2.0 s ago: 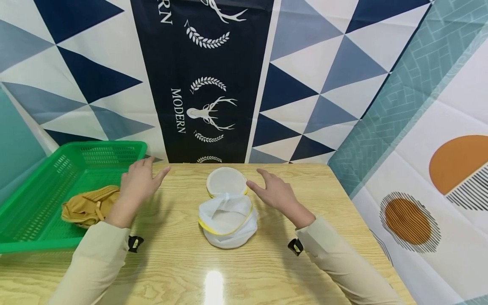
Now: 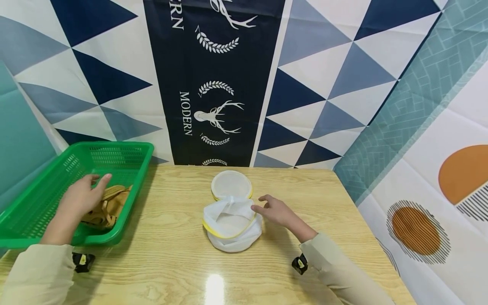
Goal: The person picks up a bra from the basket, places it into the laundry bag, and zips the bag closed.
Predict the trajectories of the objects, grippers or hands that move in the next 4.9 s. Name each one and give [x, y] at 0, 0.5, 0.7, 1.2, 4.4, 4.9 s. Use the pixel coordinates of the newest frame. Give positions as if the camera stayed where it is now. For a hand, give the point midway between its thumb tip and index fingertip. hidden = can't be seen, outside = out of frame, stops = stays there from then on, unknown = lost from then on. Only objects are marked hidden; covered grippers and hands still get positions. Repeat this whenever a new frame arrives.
mustard yellow bra: [105, 208] [105, 208] [105, 208] [99, 206] [100, 201] [95, 189]
left hand: [111, 176] [103, 181] [101, 183] [91, 186] [94, 205] [90, 192]

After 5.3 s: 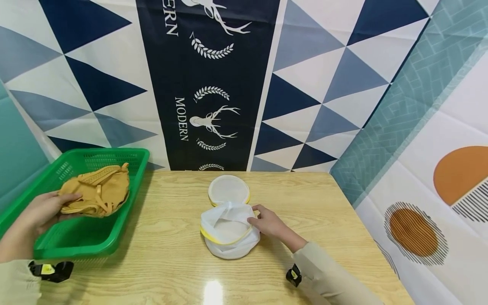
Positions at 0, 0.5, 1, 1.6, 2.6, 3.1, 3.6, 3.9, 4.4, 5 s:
mustard yellow bra: [98, 194] [109, 188] [123, 187] [145, 186] [167, 192] [182, 195] [196, 197] [200, 198] [205, 200] [213, 201]

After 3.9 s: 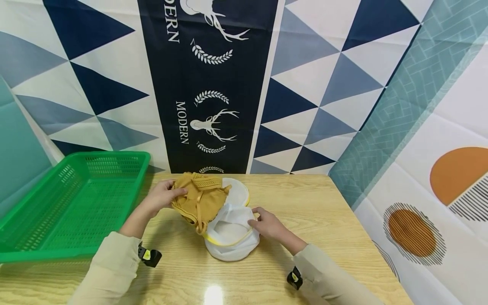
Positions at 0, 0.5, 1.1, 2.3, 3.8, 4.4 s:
mustard yellow bra: [200, 199] [205, 201] [213, 202] [221, 205] [226, 213] [227, 217]
white mesh laundry bag with yellow zipper: [231, 229] [231, 231] [233, 232] [235, 235] [234, 241] [233, 243]
left hand: [194, 187] [200, 188] [208, 190] [217, 190] [230, 193] [235, 196]

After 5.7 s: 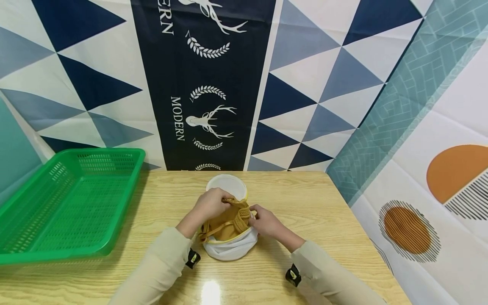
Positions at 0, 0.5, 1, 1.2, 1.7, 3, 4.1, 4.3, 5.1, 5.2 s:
left hand: [241, 203] [242, 206] [243, 208] [244, 209] [244, 207] [221, 208] [210, 217] [211, 219] [216, 220] [216, 220]

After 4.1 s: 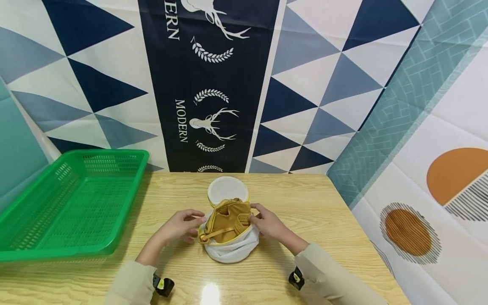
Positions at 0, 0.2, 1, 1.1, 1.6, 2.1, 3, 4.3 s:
left hand: [212, 217] [213, 219] [218, 220] [218, 220] [218, 219] [220, 219] [220, 227] [221, 225]

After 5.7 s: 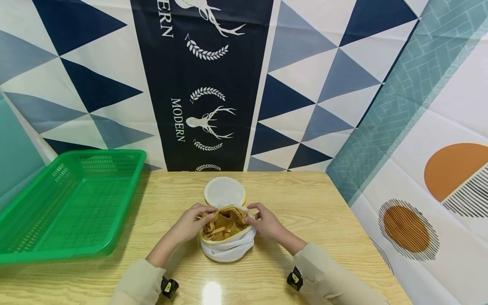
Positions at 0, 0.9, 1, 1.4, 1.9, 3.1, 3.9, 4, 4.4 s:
left hand: [223, 213] [225, 216] [225, 217] [226, 216] [231, 216] [235, 225] [235, 228] stops

